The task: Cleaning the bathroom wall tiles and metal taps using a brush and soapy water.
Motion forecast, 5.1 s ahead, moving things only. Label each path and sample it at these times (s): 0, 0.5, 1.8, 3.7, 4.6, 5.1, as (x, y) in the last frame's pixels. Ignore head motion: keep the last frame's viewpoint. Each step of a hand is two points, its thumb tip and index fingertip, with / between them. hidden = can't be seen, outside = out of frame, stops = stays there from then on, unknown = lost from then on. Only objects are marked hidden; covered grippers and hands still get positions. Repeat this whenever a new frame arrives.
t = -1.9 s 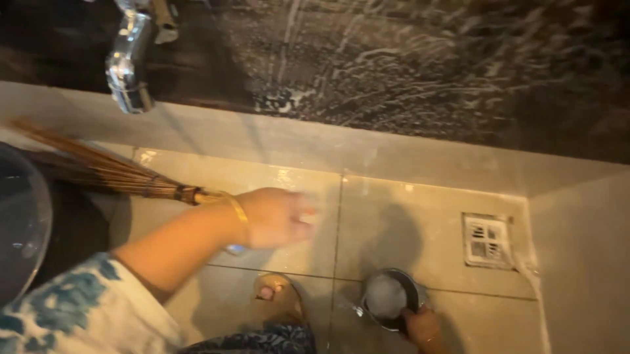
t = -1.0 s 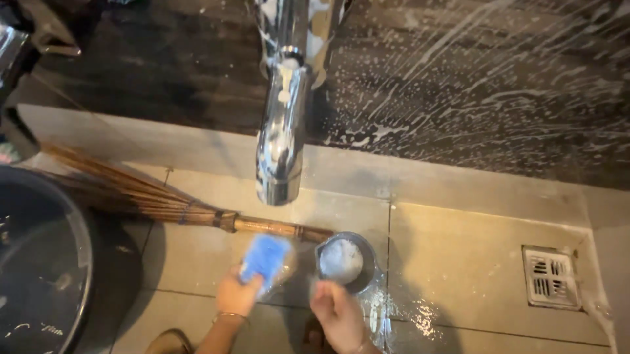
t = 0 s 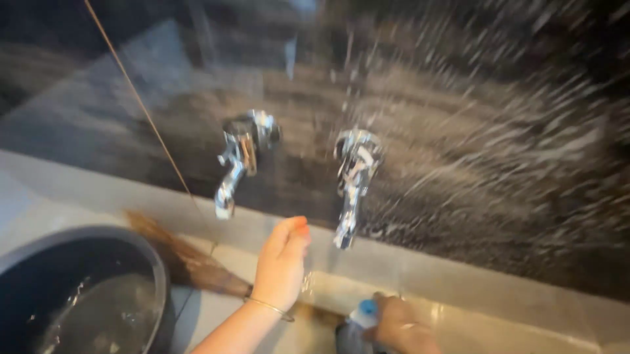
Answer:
blue and white scrub brush: (365, 314) outside hidden hidden outside outside
left hand: (304, 243)/(311, 235) (379, 201)/(370, 199) (349, 204)/(344, 196) (381, 203)/(368, 180) (376, 200)/(365, 183) (380, 199)/(359, 183)
right hand: (369, 329)/(375, 306) outside unknown

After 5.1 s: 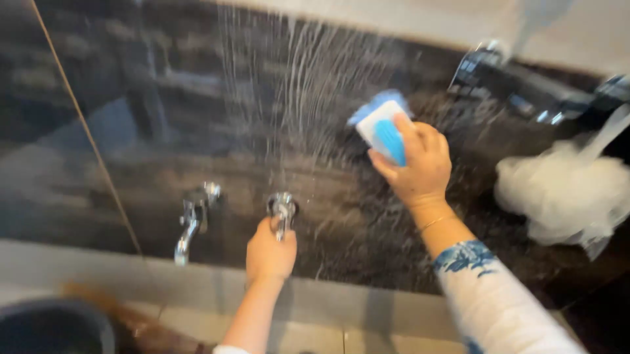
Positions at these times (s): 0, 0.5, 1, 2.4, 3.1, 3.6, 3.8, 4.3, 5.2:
blue and white scrub brush: (385, 131) (397, 159) (465, 239) (429, 236) (295, 247) (290, 247) (287, 257) (294, 240) (264, 225)
left hand: (289, 236)/(276, 226) (286, 232)/(273, 218) (290, 236)/(271, 223) (294, 234)/(272, 230) (287, 229)/(274, 222) (266, 232)/(272, 226) (263, 234)/(269, 228) (263, 238)/(273, 231) (287, 251)/(274, 236)
right hand: (360, 173)/(365, 138) (359, 175)/(393, 165) (449, 219)/(488, 227) (412, 229)/(452, 237) (294, 231)/(298, 217) (293, 224)/(297, 220) (291, 233)/(297, 229) (302, 217)/(307, 217) (252, 245)/(273, 211)

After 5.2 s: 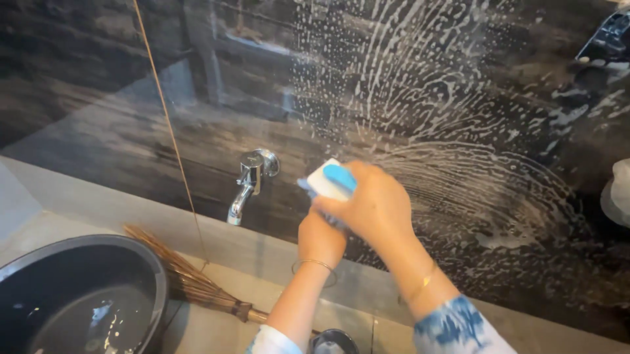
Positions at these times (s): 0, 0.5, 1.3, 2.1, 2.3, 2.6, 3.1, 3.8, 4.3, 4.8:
blue and white scrub brush: (330, 184) (408, 188) (364, 191) (365, 203) (346, 234) (321, 222) (310, 179) (312, 218) (319, 226) (334, 236)
left hand: (345, 221)/(331, 203) (337, 221)/(323, 193) (339, 215)/(332, 203) (335, 211)/(330, 201) (315, 220)/(323, 210) (313, 226)/(308, 223) (300, 163)/(293, 163) (310, 179)/(303, 200) (304, 187)/(317, 212) (309, 202)/(329, 213)
right hand: (315, 203)/(341, 170) (399, 188)/(413, 192) (359, 200)/(356, 198) (363, 207)/(359, 214) (340, 233)/(340, 238) (314, 250)/(310, 238) (345, 225)/(339, 215) (353, 202)/(339, 201) (383, 196)/(386, 184) (351, 213)/(356, 205)

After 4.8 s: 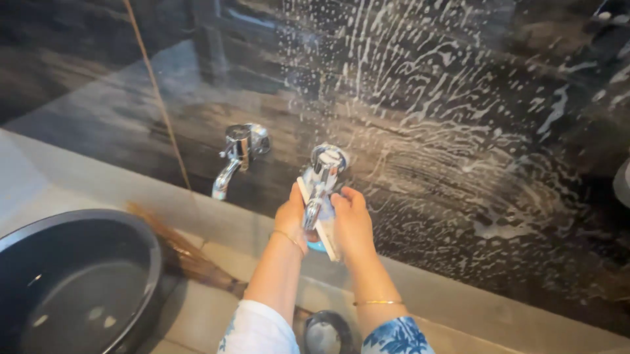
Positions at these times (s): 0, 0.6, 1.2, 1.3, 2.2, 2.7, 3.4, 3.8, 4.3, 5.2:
blue and white scrub brush: (319, 218) (311, 212) (314, 211) (317, 207) (333, 224) (329, 206) (318, 219) (311, 249) (364, 219) (343, 199)
left hand: (296, 183)/(315, 195) (295, 173)/(310, 189) (276, 198)/(308, 185) (285, 183)/(305, 176) (304, 207)/(323, 204) (304, 190)/(321, 185) (291, 205)/(301, 204) (279, 230)/(292, 239) (318, 232)/(320, 217) (316, 189)/(320, 174)
right hand: (336, 196)/(344, 188) (330, 196)/(317, 193) (342, 220)/(342, 216) (337, 215)/(347, 206) (353, 223)/(369, 218) (347, 207)/(361, 200) (341, 218)/(349, 212) (296, 290)/(342, 229) (339, 248)/(373, 216) (346, 190)/(351, 184)

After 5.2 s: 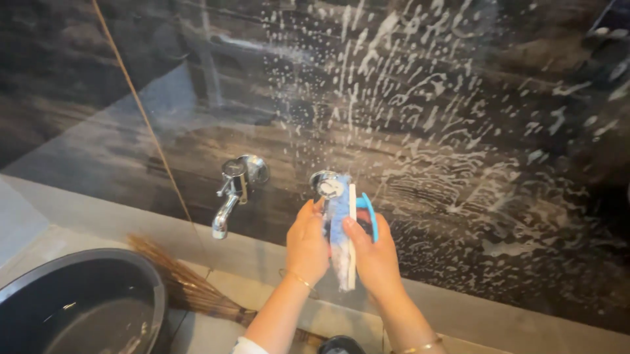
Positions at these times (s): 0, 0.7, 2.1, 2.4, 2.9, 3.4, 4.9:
blue and white scrub brush: (348, 228) (346, 227) (347, 218) (343, 224) (344, 220) (344, 216) (337, 257)
left hand: (319, 219)/(322, 202) (306, 206)/(320, 194) (307, 205)/(322, 188) (312, 205)/(322, 190) (313, 209)/(319, 193) (313, 212)/(318, 192) (312, 216)/(315, 194)
right hand: (349, 220)/(354, 211) (347, 220)/(353, 214) (350, 212)/(353, 205) (346, 214)/(358, 205) (343, 217)/(358, 202) (341, 223)/(364, 197) (339, 230)/(343, 232)

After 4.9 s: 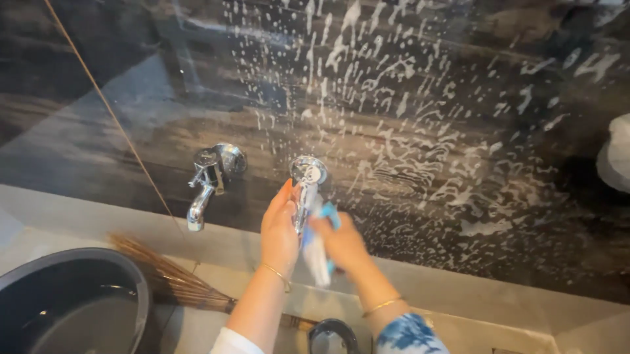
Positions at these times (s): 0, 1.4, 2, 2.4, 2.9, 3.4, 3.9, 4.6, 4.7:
blue and white scrub brush: (318, 243) (337, 265) (267, 276) (234, 192) (236, 204) (230, 189) (177, 141) (217, 184) (219, 206)
left hand: (291, 203)/(293, 181) (300, 215)/(299, 232) (184, 221)/(196, 222) (205, 186)/(211, 197) (201, 183)/(212, 200) (198, 188)/(216, 204) (191, 192)/(217, 210) (194, 191)/(199, 180) (195, 191)/(201, 175)
right hand: (319, 216)/(324, 218) (321, 260)/(345, 246) (256, 274)/(275, 256) (226, 202)/(242, 191) (235, 189)/(249, 192) (228, 178)/(245, 179) (164, 153)/(196, 127) (210, 179)/(235, 174) (218, 191)/(239, 188)

